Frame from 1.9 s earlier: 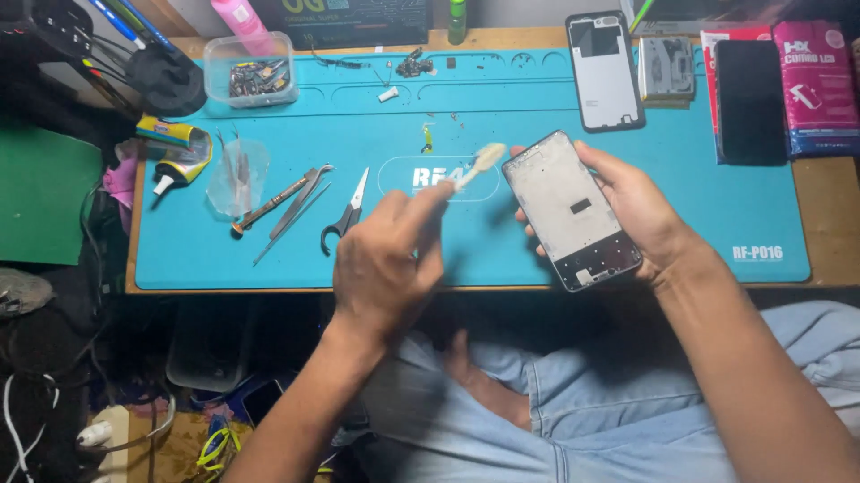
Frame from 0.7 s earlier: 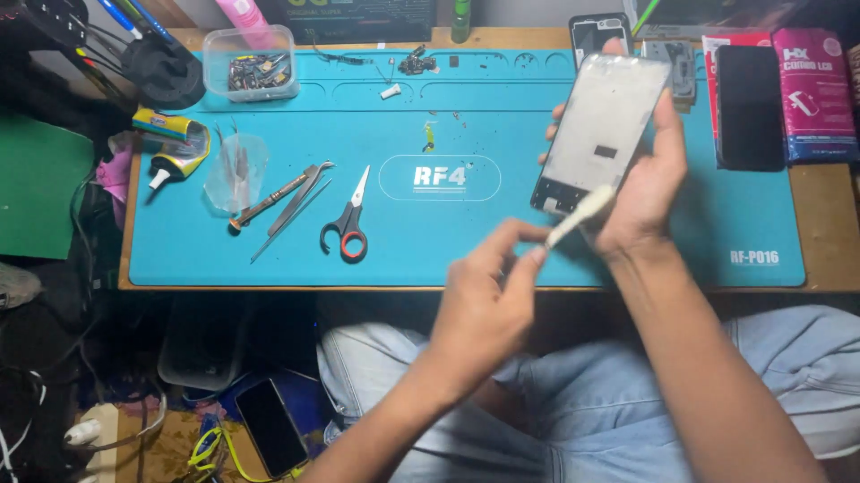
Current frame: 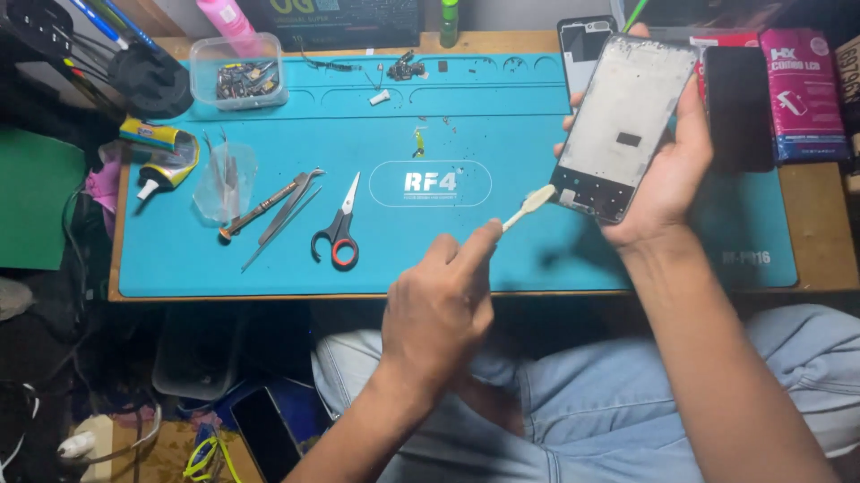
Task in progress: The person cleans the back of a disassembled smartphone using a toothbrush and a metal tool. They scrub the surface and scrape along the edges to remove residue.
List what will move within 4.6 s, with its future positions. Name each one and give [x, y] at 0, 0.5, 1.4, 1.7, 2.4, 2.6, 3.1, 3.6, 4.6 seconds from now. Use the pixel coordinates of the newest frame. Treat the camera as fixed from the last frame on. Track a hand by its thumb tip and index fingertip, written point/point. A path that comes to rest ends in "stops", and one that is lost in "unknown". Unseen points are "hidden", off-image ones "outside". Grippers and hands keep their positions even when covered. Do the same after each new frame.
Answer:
disassembled smartphone frame: [623, 129] [533, 206] [561, 192] [559, 203] [559, 205] [558, 205] [552, 204] [555, 207] [557, 211]
green and white toothbrush: [500, 229] [420, 186] [248, 190] stops
curved-tip metal tweezers: [286, 209] [286, 209] [286, 209] [296, 172] [466, 186] [471, 181] [468, 177] [460, 177] [455, 184]
left hand: [477, 273]/[500, 220] [407, 234]/[418, 185] [301, 197]/[293, 186] [302, 175]/[297, 171] [483, 179]/[484, 177] [492, 176]/[495, 167] [491, 172]/[499, 164] [490, 169]/[498, 166] [488, 176]/[500, 165]
right hand: [686, 75]/[623, 36] [549, 129]/[481, 141] [580, 143]/[526, 162] [552, 139]/[522, 172] [563, 135]/[515, 166] [557, 137]/[513, 171] [553, 139]/[508, 171] [563, 144]/[505, 179] [561, 146]/[509, 174]

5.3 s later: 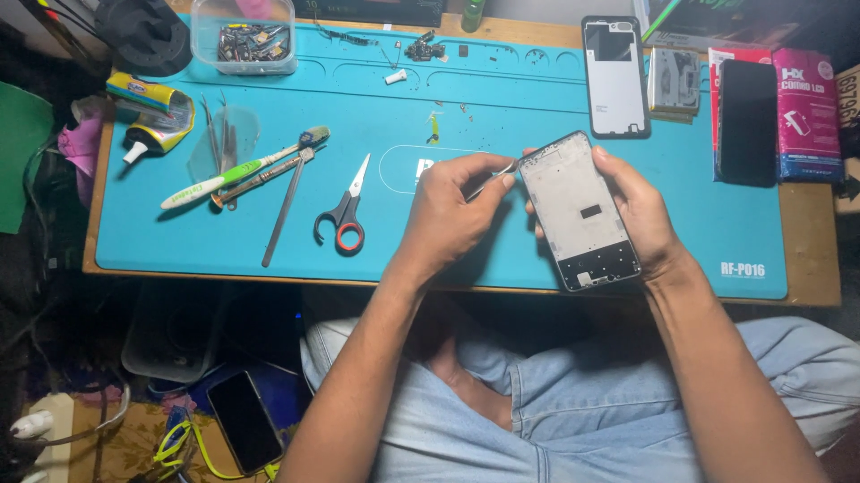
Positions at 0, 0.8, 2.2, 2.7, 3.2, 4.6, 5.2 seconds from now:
disassembled smartphone frame: [578, 212] [580, 212] [592, 153] [619, 139] [618, 150] stops
curved-tip metal tweezers: [486, 182] hidden [458, 179] [492, 225] [353, 177] [313, 196] [313, 196]
straight metal tweezers: [282, 213] [282, 213] [282, 213] [282, 213] [282, 213] [247, 186] [481, 174]
red and black scissors: [347, 207] [354, 205] [227, 131] stops
left hand: [505, 176]/[520, 164] [365, 239]/[333, 215] [497, 171]/[499, 172] [529, 213]/[534, 217] [358, 179]/[353, 155] [254, 210]/[245, 205] [503, 180]/[507, 189]
right hand: [588, 144]/[534, 166] [596, 153]/[542, 161] [687, 104]/[550, 143] [719, 123]/[593, 86] [715, 132]/[595, 99] [721, 146]/[614, 98] [728, 170]/[622, 87]

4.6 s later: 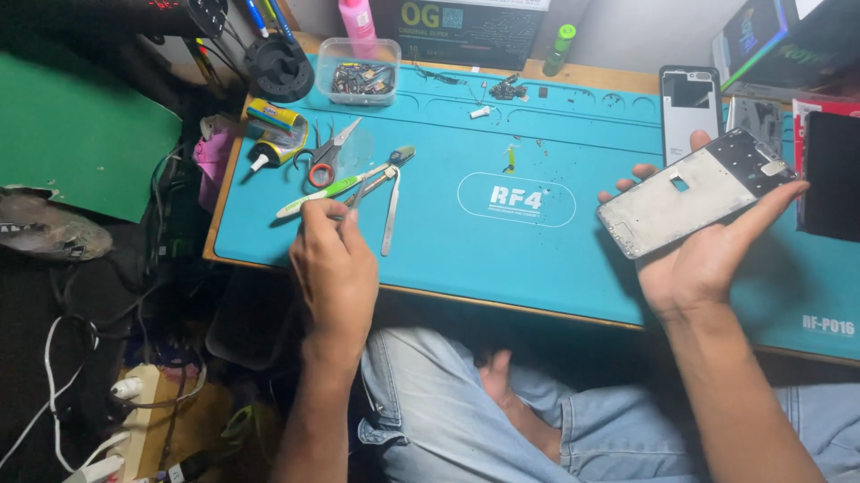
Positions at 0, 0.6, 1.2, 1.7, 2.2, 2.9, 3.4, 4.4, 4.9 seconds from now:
disassembled smartphone frame: [696, 195] [692, 193] [656, 211] [657, 227] [668, 210] [662, 229] [658, 232] [661, 231] [655, 199]
straight metal tweezers: [360, 193] [560, 201] [569, 158] [574, 158] [531, 126] [510, 175] [510, 166] [521, 175] [502, 167]
left hand: [349, 216]/[342, 211] [579, 208]/[579, 218] [571, 178]/[569, 196] [572, 181]/[568, 201] [506, 156]/[520, 142] [493, 183]/[488, 177] [491, 179]/[488, 175] [487, 173]/[484, 180] [485, 176]/[475, 174]
right hand: [808, 192]/[695, 141] [815, 215]/[705, 131] [783, 181]/[648, 171] [751, 179]/[625, 193] [702, 183]/[648, 165] [699, 179]/[637, 140] [697, 184]/[631, 152] [702, 189]/[640, 149] [685, 148]/[615, 126]

